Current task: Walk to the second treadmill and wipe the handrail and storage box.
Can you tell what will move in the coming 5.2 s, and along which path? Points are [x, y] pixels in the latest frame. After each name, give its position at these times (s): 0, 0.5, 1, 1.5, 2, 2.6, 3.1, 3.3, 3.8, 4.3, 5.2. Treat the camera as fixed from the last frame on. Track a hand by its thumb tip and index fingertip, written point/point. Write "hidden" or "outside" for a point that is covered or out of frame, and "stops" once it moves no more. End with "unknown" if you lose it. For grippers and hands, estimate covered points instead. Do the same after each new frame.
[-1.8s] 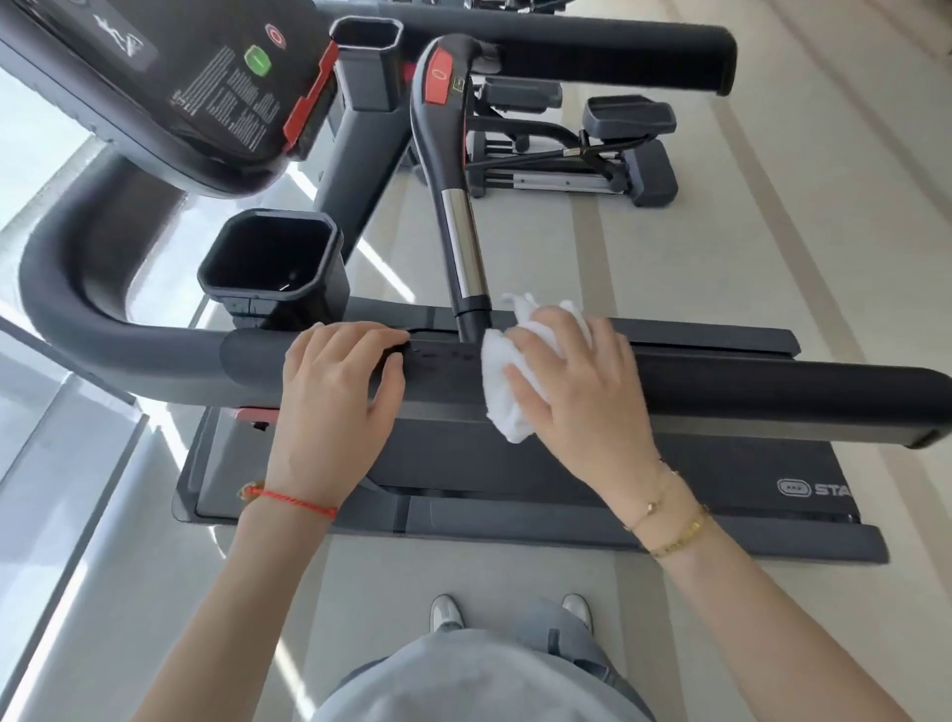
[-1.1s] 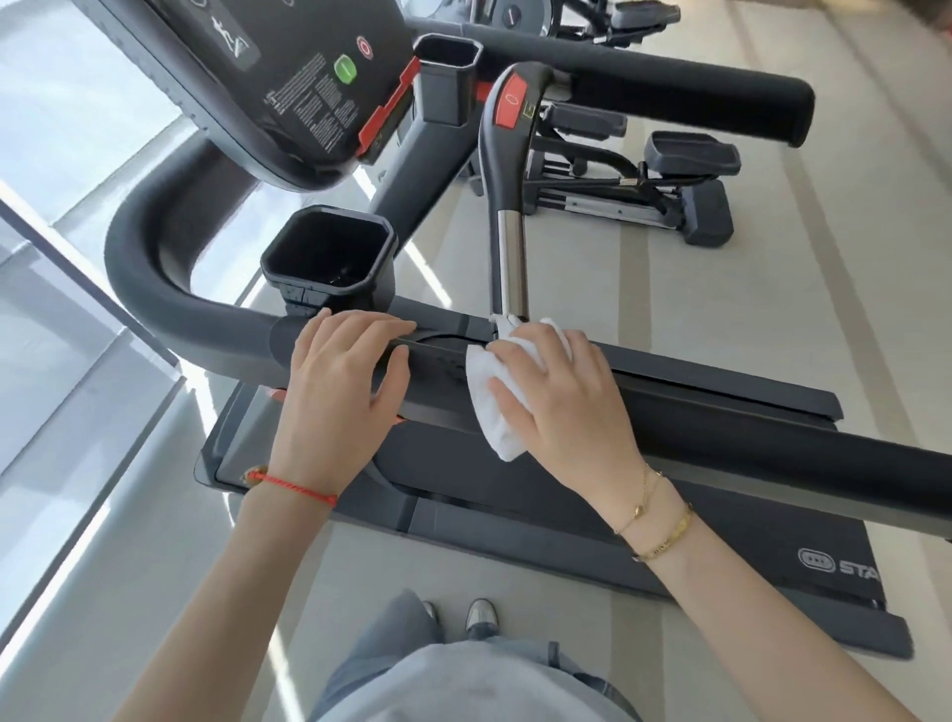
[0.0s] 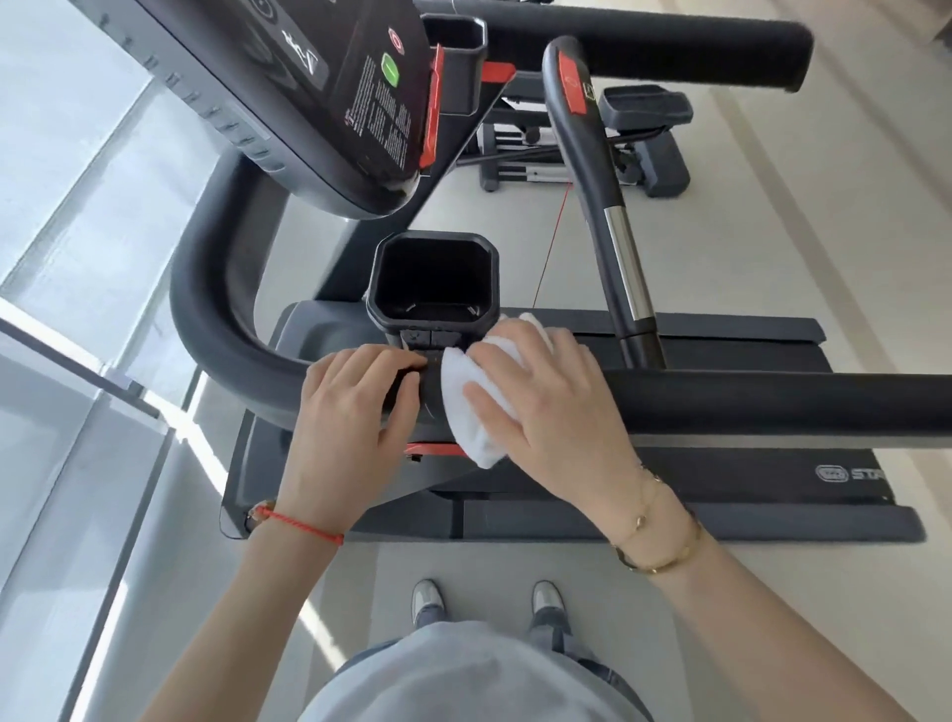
white cleaning cloth: [476, 393] [480, 399] [589, 399] [696, 394] [726, 401] [812, 394] outside outside outside outside [747, 404]
left hand: [402, 377]/[416, 371] [402, 378]/[421, 368] [527, 378]/[540, 373] [654, 379]/[656, 381] [666, 375]/[663, 374] [742, 374]/[739, 374] [903, 378]/[894, 380] outside outside outside [675, 393]/[675, 376]
right hand: [483, 377]/[488, 359] [486, 390]/[491, 362] [601, 394]/[598, 362] [703, 397]/[692, 364] [741, 370]/[731, 362] [844, 363]/[830, 361] outside outside outside outside [758, 388]/[733, 361]

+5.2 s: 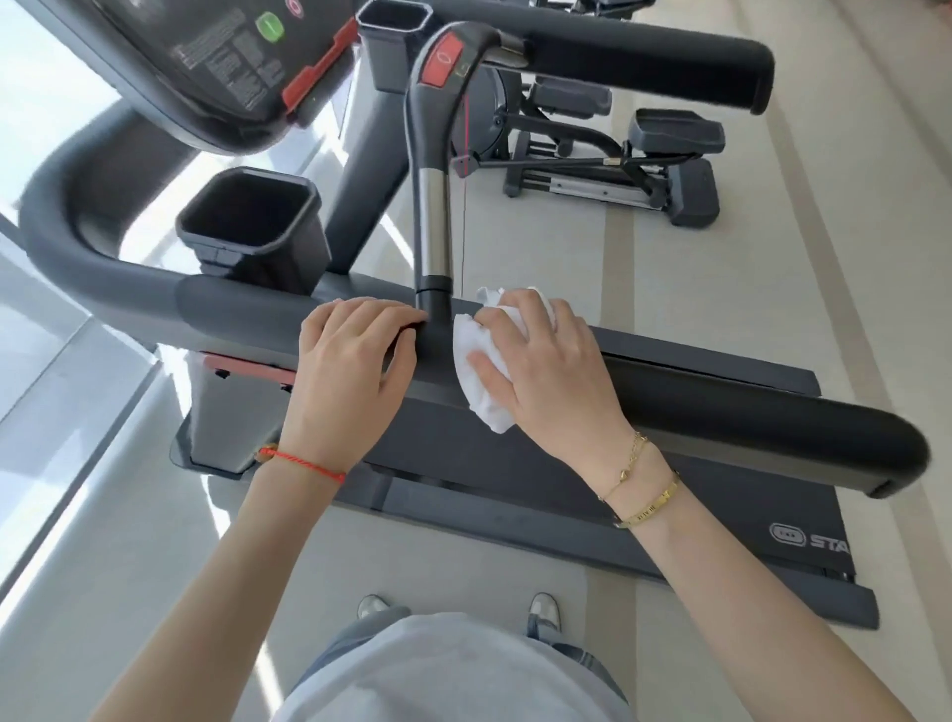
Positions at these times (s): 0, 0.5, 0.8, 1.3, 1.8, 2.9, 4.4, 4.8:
white cleaning cloth: [485, 360] [286, 318] [268, 296] [302, 199] [270, 189] [316, 216] [250, 173] [251, 177]
left hand: [400, 331]/[416, 320] [211, 294]/[234, 281] [169, 266]/[194, 256] [180, 186]/[191, 167] [204, 185]/[217, 174] [204, 187]/[220, 158] [208, 193]/[216, 168] [208, 195]/[217, 180]
right hand: [480, 340]/[493, 321] [273, 304]/[310, 286] [254, 258]/[285, 253] [272, 177]/[297, 161] [259, 184]/[266, 156] [304, 199]/[344, 196] [254, 188]/[245, 119] [239, 175]/[262, 147]

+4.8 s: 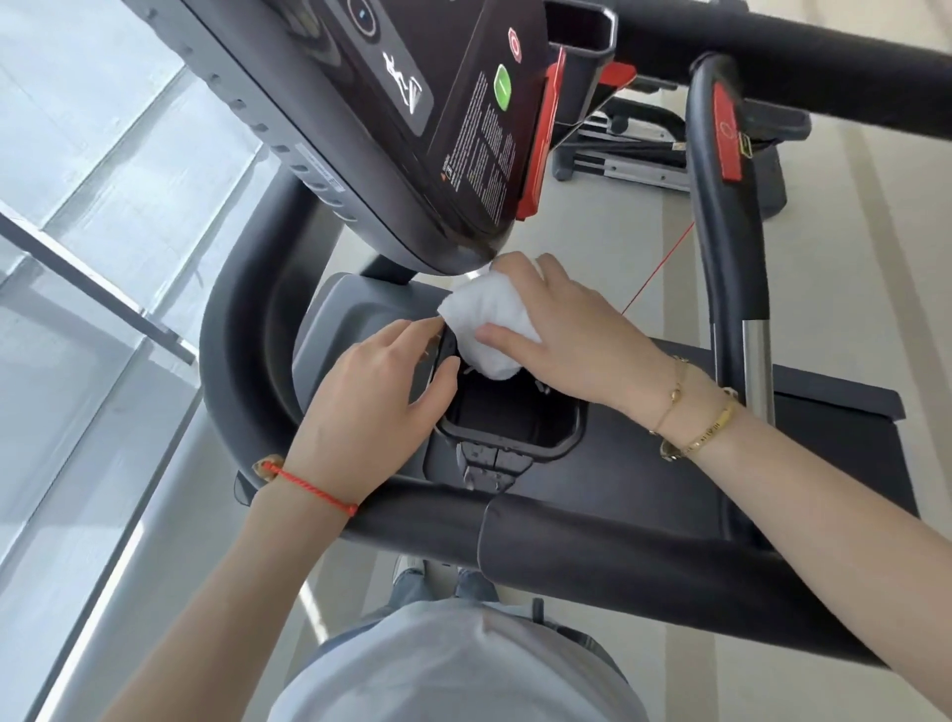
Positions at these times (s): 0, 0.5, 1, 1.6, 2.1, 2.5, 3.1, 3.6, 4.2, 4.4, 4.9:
white cleaning cloth: [488, 319] [490, 321] [526, 330] [567, 392] [570, 377] [568, 376] [514, 345] [505, 336] [505, 332] [550, 345] [561, 362]
left hand: [453, 360]/[445, 324] [453, 360]/[444, 320] [454, 363]/[453, 302] [456, 367]/[454, 306] [460, 373]/[456, 304] [461, 372]/[457, 301] [460, 370]/[455, 307] [461, 364]/[454, 307] [462, 366]/[453, 305] [460, 363]/[455, 299] [460, 367]/[464, 297]
right hand: [481, 323]/[495, 271] [480, 322]/[485, 279] [524, 328]/[519, 287] [551, 406]/[594, 379] [555, 380]/[597, 357] [552, 390]/[595, 325] [526, 350]/[484, 310] [515, 332]/[481, 287] [509, 324]/[483, 289] [557, 345]/[553, 300] [552, 369]/[591, 333]

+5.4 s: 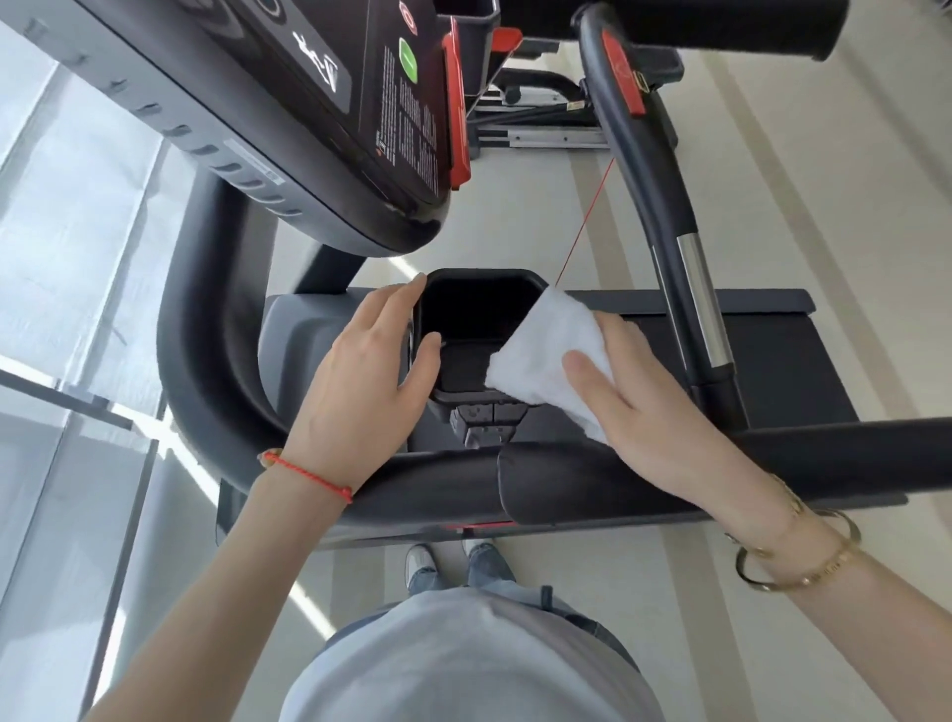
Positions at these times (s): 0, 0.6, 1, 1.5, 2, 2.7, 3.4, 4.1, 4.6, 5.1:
white cleaning cloth: [550, 354] [444, 410] [482, 416] [484, 324] [489, 284] [510, 291] [521, 302] [536, 335] [487, 299] [453, 299]
left hand: [432, 333]/[423, 273] [391, 343]/[399, 300] [396, 350]/[403, 305] [402, 341]/[411, 301] [431, 328]/[413, 278] [427, 326]/[414, 279] [431, 328]/[411, 283] [438, 331]/[421, 283] stops
right hand: [571, 351]/[564, 314] [443, 424]/[448, 368] [493, 425]/[478, 369] [485, 331]/[500, 294] [487, 294]/[476, 236] [508, 293]/[505, 274] [513, 301]/[529, 271] [526, 350]/[556, 288] [478, 298]/[473, 267] [452, 297]/[428, 251]

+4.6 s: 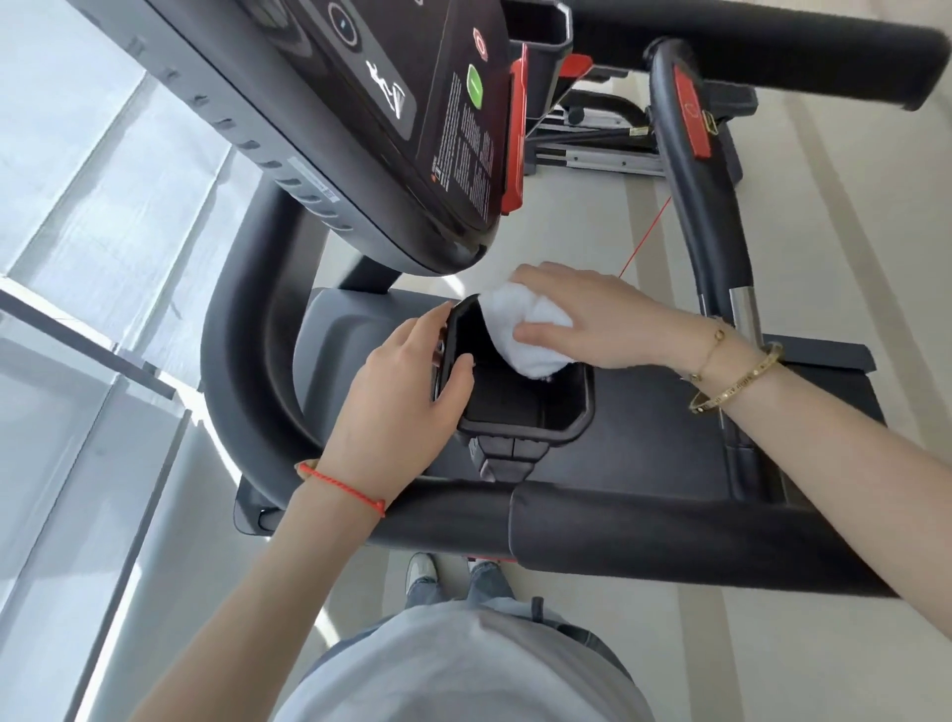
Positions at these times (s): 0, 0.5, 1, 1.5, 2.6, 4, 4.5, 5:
white cleaning cloth: [521, 325] [487, 321] [510, 322] [555, 353] [540, 438] [491, 323] [497, 302] [534, 293]
left hand: [465, 354]/[458, 300] [467, 357]/[458, 307] [466, 351]/[458, 301] [467, 367]/[451, 303] [432, 389]/[445, 337] [458, 352]/[458, 307] stops
right hand: [512, 323]/[510, 291] [486, 319]/[468, 271] [507, 310]/[498, 292] [558, 337]/[578, 316] [537, 446]/[532, 399] [484, 342]/[475, 280] [493, 293]/[492, 278] [532, 284]/[556, 290]

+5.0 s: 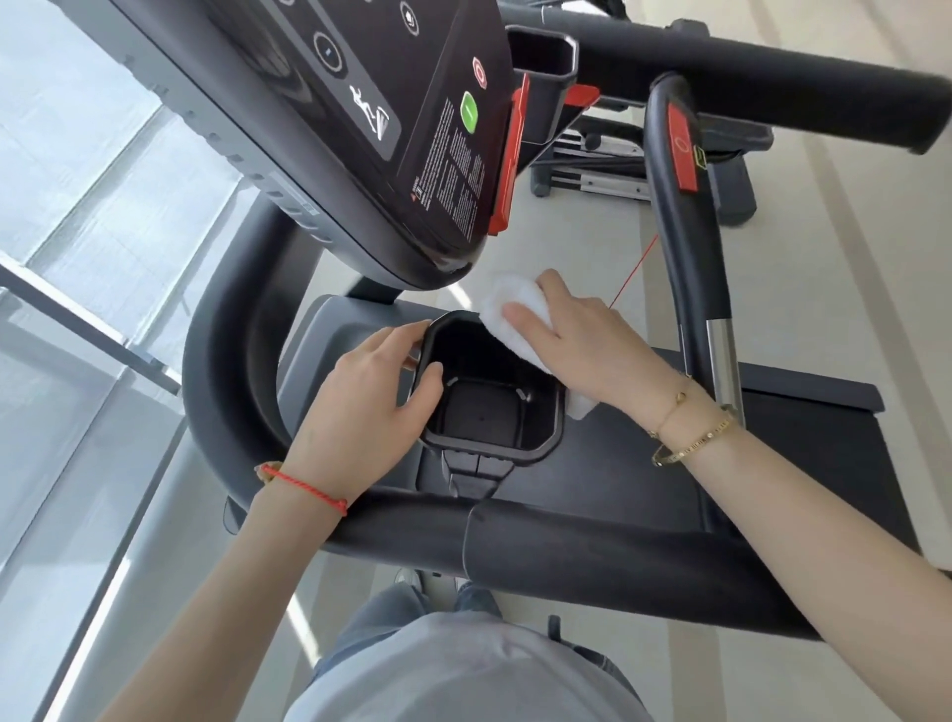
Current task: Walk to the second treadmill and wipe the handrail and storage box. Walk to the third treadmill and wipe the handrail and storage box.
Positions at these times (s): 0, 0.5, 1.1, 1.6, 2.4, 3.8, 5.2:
white cleaning cloth: [515, 313] [556, 382] [673, 556] outside hidden hidden hidden
left hand: [435, 363]/[434, 325] [442, 375]/[444, 322] [525, 486]/[565, 448] outside outside unknown
right hand: [512, 304]/[537, 311] [545, 389]/[574, 380] [642, 562]/[727, 498] outside unknown

